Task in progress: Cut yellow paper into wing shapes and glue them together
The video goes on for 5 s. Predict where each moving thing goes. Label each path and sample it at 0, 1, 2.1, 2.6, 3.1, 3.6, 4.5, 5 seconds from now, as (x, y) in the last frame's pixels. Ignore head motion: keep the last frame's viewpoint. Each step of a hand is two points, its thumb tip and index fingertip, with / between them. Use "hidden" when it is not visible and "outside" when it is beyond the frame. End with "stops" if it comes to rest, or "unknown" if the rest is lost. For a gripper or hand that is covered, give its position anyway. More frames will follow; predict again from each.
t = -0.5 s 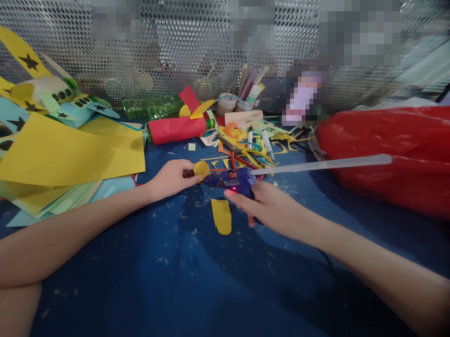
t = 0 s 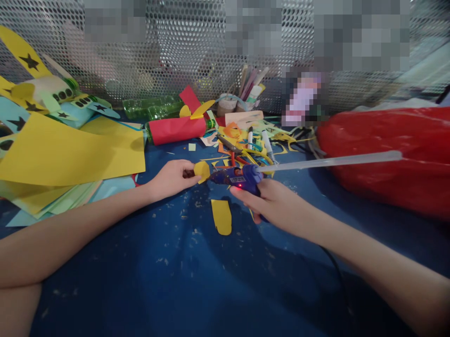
blue hot glue gun: (242, 178) (244, 177) (315, 176) (308, 178) stops
long yellow paper wing: (221, 217) (221, 217) (221, 217) (221, 217) (223, 198) (224, 193) (220, 193) (219, 192)
right hand: (228, 187)/(234, 199) (231, 186)/(240, 201) (317, 162)/(319, 197) (227, 203)/(227, 196) (224, 193)/(220, 190) (216, 184)/(223, 178) (217, 185)/(216, 184) (219, 181)/(216, 181)

